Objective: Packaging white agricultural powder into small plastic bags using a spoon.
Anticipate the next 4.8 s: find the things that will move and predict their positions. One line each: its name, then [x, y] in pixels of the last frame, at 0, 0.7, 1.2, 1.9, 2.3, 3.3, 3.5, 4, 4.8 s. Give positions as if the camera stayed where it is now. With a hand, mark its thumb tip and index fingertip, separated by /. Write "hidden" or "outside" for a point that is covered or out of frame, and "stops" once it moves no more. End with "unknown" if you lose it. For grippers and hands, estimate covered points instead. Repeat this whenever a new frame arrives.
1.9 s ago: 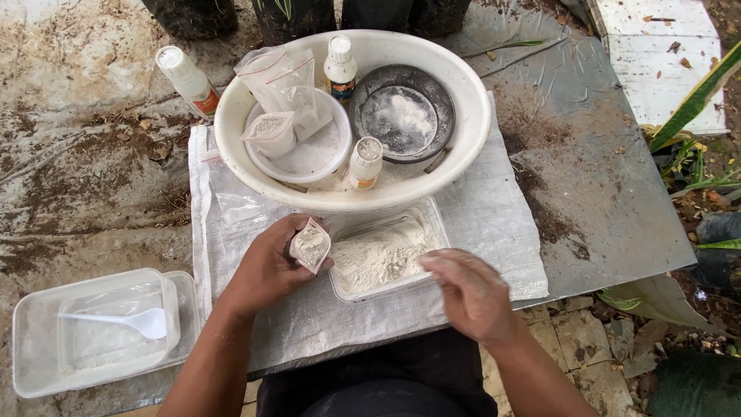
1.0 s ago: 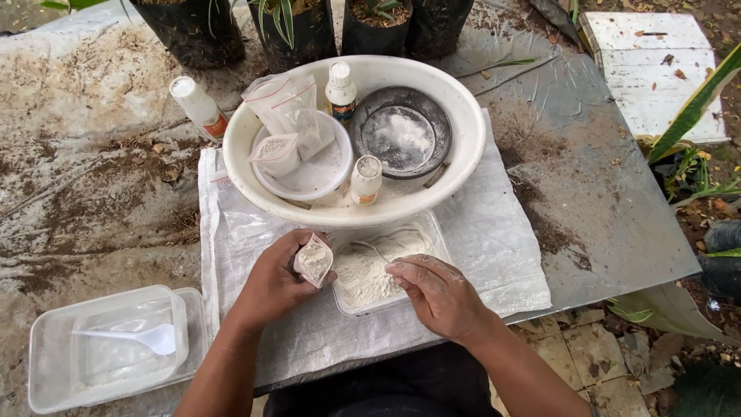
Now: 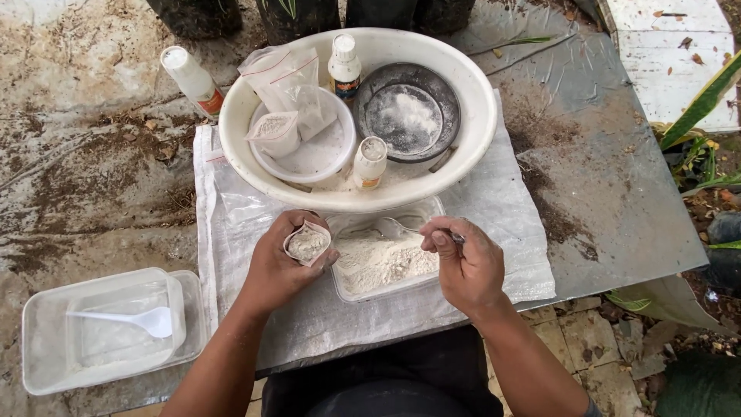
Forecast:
metal spoon: [415, 232] [405, 232] [426, 232] [317, 245] [405, 234] [382, 225] [333, 237] [324, 251] [397, 236]
left hand: [331, 252]/[310, 227] [333, 247]/[312, 226] [335, 249]/[315, 221] [333, 249]/[313, 215] [333, 254]/[313, 217] [333, 253]/[312, 212] [333, 254]/[315, 214] stops
right hand: [440, 231]/[433, 224] [430, 224]/[423, 218] [477, 218]/[466, 208] [330, 269]/[321, 265] [442, 240]/[433, 235] [423, 214]/[414, 207] [344, 243]/[341, 233] [347, 267]/[339, 260] [425, 236]/[416, 232]

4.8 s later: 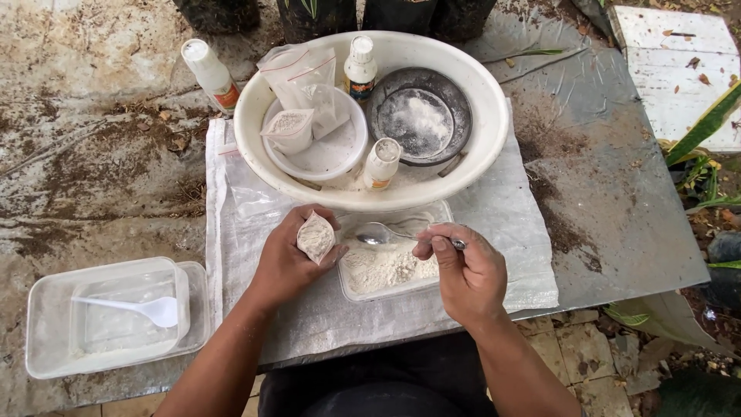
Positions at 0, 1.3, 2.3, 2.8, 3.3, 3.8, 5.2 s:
metal spoon: [408, 236] [426, 228] [336, 241] [335, 248] [329, 254] [325, 244] [327, 249]
right hand: [436, 237]/[426, 233] [471, 216]/[461, 208] [358, 264]/[347, 257] [359, 276]/[349, 271] [348, 281]/[341, 276] [340, 271]/[335, 271] [349, 281]/[340, 279]

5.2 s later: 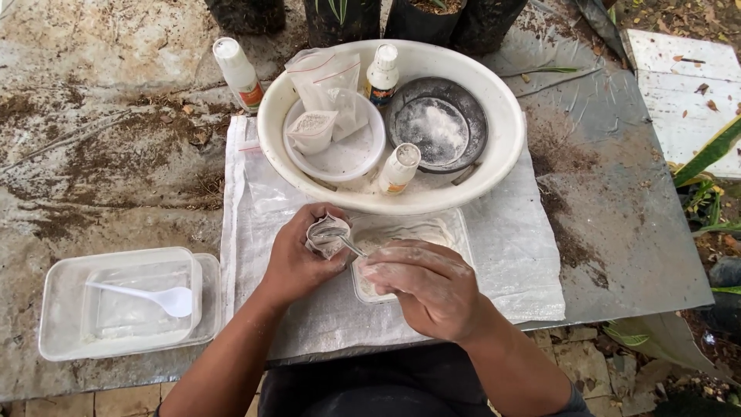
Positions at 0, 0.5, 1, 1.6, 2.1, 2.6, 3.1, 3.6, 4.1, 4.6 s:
metal spoon: [354, 248] [358, 252] [435, 250] [406, 237] [444, 233] [360, 238] [378, 241] [446, 242] [453, 250] [413, 231]
right hand: [374, 280]/[366, 277] [387, 277]/[373, 277] [461, 256]/[456, 252] [425, 233]/[420, 227] [487, 224]/[484, 211] [378, 255]/[369, 250] [411, 265]/[399, 264] [462, 252]/[452, 250] [476, 254]/[465, 252] [434, 233]/[424, 230]

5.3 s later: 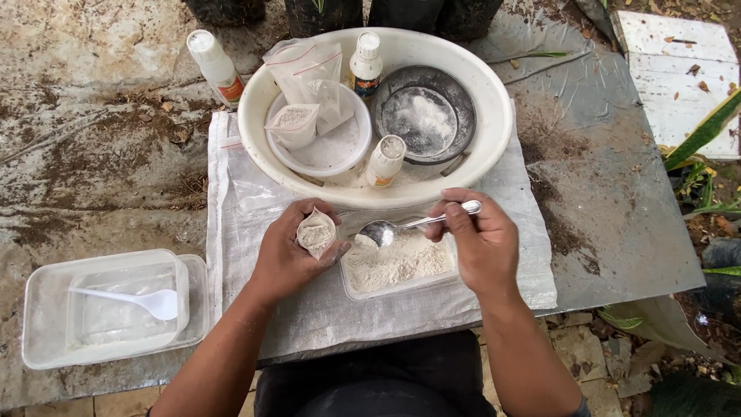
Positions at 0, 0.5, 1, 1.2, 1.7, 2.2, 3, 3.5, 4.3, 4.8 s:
metal spoon: [417, 222] [372, 220] [353, 235] [357, 234] [395, 231] [400, 226] [427, 215] [352, 222] [348, 230] [391, 224]
right hand: [450, 209]/[443, 199] [395, 219]/[391, 205] [378, 252]/[365, 246] [388, 253]/[375, 248] [411, 221]/[403, 219] [422, 214]/[415, 212] [467, 196]/[462, 187] [382, 229]/[377, 222] [374, 237]/[365, 233] [414, 220]/[405, 220]

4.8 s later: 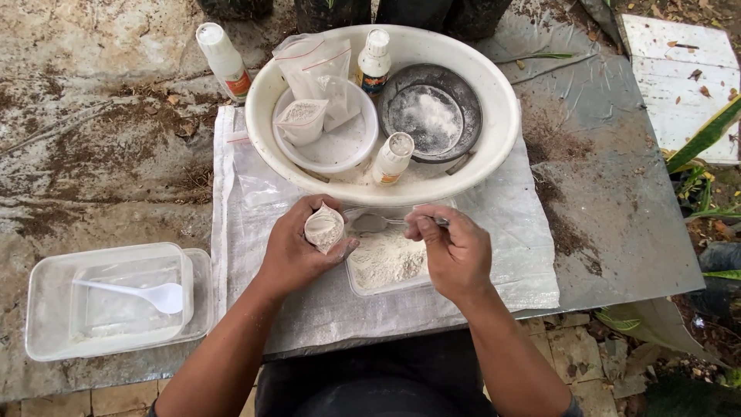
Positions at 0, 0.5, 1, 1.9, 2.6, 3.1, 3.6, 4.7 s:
metal spoon: [397, 221] [428, 215] [365, 220] [440, 222] stops
small zip bag of white powder: [323, 228] [322, 227] [324, 229] [319, 235] [314, 241] [309, 249] [305, 251] [445, 65]
left hand: [350, 238]/[334, 203] [350, 238]/[332, 203] [352, 239]/[334, 201] [310, 208]/[319, 193] [298, 219]/[299, 215] [284, 238]/[284, 235] [278, 241]/[272, 239] [419, 23]/[421, 23]
right hand: [421, 217]/[412, 218] [468, 199]/[463, 191] [397, 231]/[389, 227] [414, 242]/[433, 219] [334, 254]/[334, 253] [336, 255]/[334, 256] [337, 258]/[331, 256] [481, 43]/[465, 39]

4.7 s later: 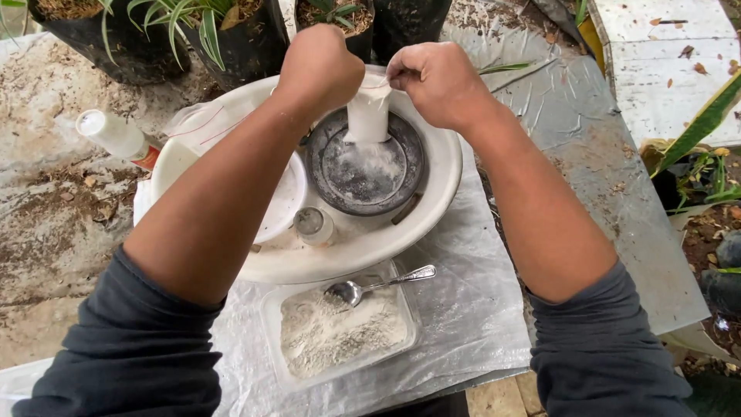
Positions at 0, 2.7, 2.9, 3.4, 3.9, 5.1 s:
small zip bag of white powder: [368, 110] [342, 128] stops
left hand: [334, 69]/[336, 69] outside outside [135, 412]/[138, 379] [164, 240]/[151, 225] [118, 355]/[127, 342]
right hand: [405, 80]/[388, 78] [273, 166]/[249, 97] [376, 230]/[390, 154] [518, 278]/[519, 263] [520, 280]/[512, 269] [537, 294]/[532, 281]

